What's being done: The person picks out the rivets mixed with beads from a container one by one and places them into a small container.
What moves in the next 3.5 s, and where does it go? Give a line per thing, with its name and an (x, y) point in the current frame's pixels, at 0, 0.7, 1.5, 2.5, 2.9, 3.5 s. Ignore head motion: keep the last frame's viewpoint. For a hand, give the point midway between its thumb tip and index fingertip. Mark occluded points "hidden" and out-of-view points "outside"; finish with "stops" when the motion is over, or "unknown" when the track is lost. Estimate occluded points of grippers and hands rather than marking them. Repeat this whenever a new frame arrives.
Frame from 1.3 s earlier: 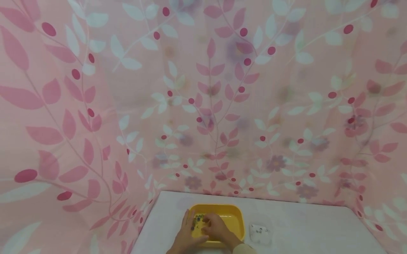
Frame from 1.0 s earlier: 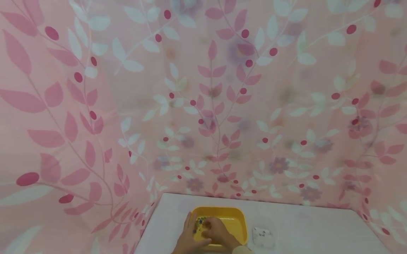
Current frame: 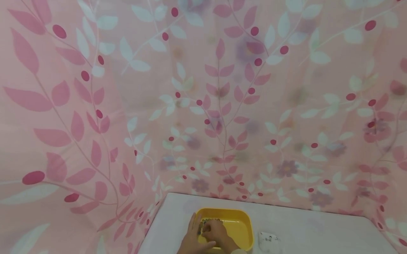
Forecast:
small metal rivet: hidden hidden (226, 215) (252, 216) (268, 220) (272, 228)
right hand: (202, 235) (210, 235) (225, 216) (251, 216) (266, 222) (271, 229)

